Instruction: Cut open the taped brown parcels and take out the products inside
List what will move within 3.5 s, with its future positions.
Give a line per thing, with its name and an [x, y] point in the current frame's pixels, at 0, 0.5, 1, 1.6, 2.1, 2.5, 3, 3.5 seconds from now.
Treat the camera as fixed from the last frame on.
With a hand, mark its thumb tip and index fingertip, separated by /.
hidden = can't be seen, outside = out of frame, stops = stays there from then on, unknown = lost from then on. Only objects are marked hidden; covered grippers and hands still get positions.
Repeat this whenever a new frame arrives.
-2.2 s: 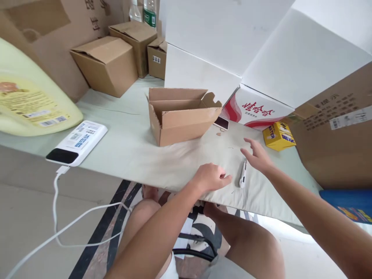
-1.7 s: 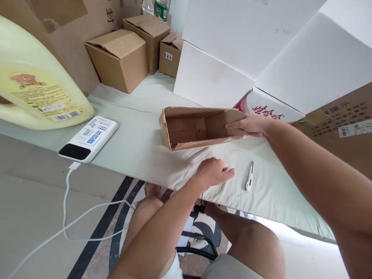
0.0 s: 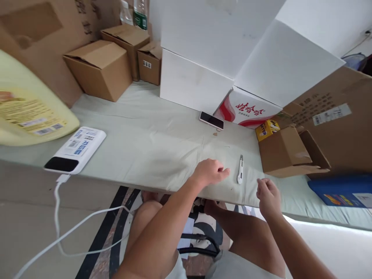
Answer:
brown parcel with taped seam and label: [150, 64] [150, 64] [148, 76] [213, 148] [222, 154] [214, 153] [230, 161] [244, 169]
white utility knife: [240, 170] hidden hidden hidden hidden [246, 164] [266, 164] [305, 171]
left hand: [228, 170]/[214, 174] [189, 156]/[184, 165] [178, 156]/[165, 161] [158, 137]/[159, 146] [208, 145]/[201, 129] [207, 146]/[203, 131] [216, 157]/[207, 144] [231, 166]/[223, 151]
right hand: [256, 176]/[264, 186] [164, 122]/[171, 126] [140, 91]/[144, 79] [234, 157]/[228, 146] [250, 171]/[247, 157] [239, 170]/[237, 166] [264, 167]/[264, 160] [313, 180]/[305, 178]

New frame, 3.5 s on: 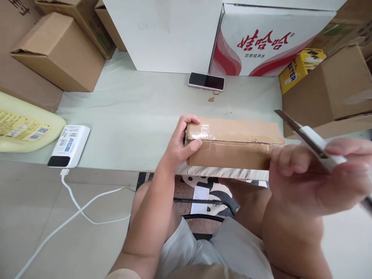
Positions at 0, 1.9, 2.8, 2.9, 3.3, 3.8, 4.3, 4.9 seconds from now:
open empty brown cardboard box: [331, 93] [331, 93] [335, 62] [335, 58] [314, 40] hidden hidden hidden
brown parcel with taped seam and label: [234, 143] [230, 139] [212, 127] [215, 126] [216, 127] [205, 147] [210, 159] [208, 154]
white utility knife: [317, 146] [299, 146] [249, 135] stops
white Super Meal box: hidden [227, 127] [211, 114] [214, 116] [217, 117] [201, 133] [205, 153] [201, 148]
left hand: [202, 145]/[198, 124] [195, 122]/[189, 121] [186, 111]/[176, 116] [185, 110]/[175, 116] [181, 113]/[176, 118] [160, 121]/[151, 131] [182, 148]/[184, 164] [149, 131]/[165, 152]
right hand: [341, 160]/[325, 155] [283, 135]/[287, 128] unknown

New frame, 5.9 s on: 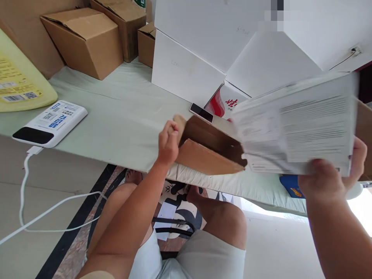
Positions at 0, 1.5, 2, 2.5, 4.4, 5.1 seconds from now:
brown parcel with taped seam and label: [208, 149] [184, 121] [184, 121] [184, 121] hidden [267, 128]
white Super Meal box: hidden [251, 152] [300, 140] hidden [253, 128] hidden
left hand: [177, 127]/[176, 134] [236, 147]/[226, 146] [258, 132]/[245, 129] [217, 165]/[211, 169] [211, 171]/[200, 172] [212, 170]/[204, 172]

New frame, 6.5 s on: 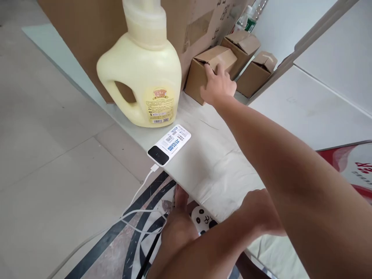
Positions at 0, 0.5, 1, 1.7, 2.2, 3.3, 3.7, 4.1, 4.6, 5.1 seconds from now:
brown parcel with short tape strip: [208, 72] [257, 131] [268, 189] [257, 206] [273, 231] [272, 226] [266, 220] [266, 219] stops
white utility knife: [327, 249] [327, 249] [326, 244] outside outside outside outside outside outside outside
left hand: [296, 226]/[292, 218] [263, 170]/[259, 174] [343, 219]/[319, 180] [360, 265]/[346, 232] [370, 278]/[362, 246] outside/[351, 237] outside/[350, 238] outside/[350, 237] outside/[352, 237] outside/[349, 237]
right hand: [204, 83]/[207, 73] [301, 171]/[299, 148] [356, 253]/[341, 231] outside outside outside outside outside outside outside

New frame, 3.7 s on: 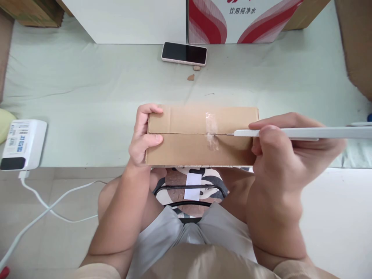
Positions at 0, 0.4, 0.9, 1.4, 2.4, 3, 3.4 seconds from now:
brown parcel with short tape strip: [202, 136] [202, 136] [202, 136] [202, 136] [199, 138] [176, 126] [178, 134]
white utility knife: [296, 133] [301, 136] [294, 137] [298, 139] hidden [245, 107] [242, 105]
teal and white lint remover box: hidden hidden hidden hidden [199, 138] [176, 134] [174, 146]
left hand: [163, 139]/[157, 115] [164, 139]/[157, 115] [162, 140]/[156, 114] [161, 138]/[157, 116] [145, 113]/[152, 127] [100, 123]/[135, 128] [75, 135]/[146, 145]
right hand: [259, 130]/[248, 135] [263, 127]/[252, 135] [250, 130]/[242, 136] [255, 134]/[246, 137] unknown

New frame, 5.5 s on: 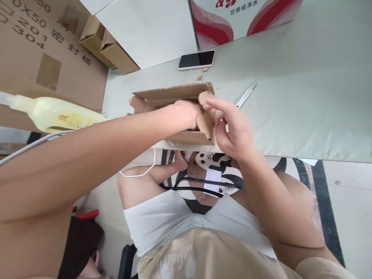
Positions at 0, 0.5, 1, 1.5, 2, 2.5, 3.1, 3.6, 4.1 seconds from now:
brown parcel with short tape strip: [173, 112] [175, 114] [184, 119] [178, 119] [189, 112] [149, 78] stops
teal and white lint remover box: hidden hidden [196, 119] [164, 112] [159, 55] [83, 133] [177, 150] [177, 133] [234, 100]
right hand: [217, 124]/[202, 105] [214, 118]/[195, 119] [231, 125]/[225, 135] [230, 131]/[223, 140] [228, 128]/[216, 134] [185, 131]/[177, 107] [212, 116]/[211, 111] [196, 157]/[195, 121] [235, 122]/[230, 103]

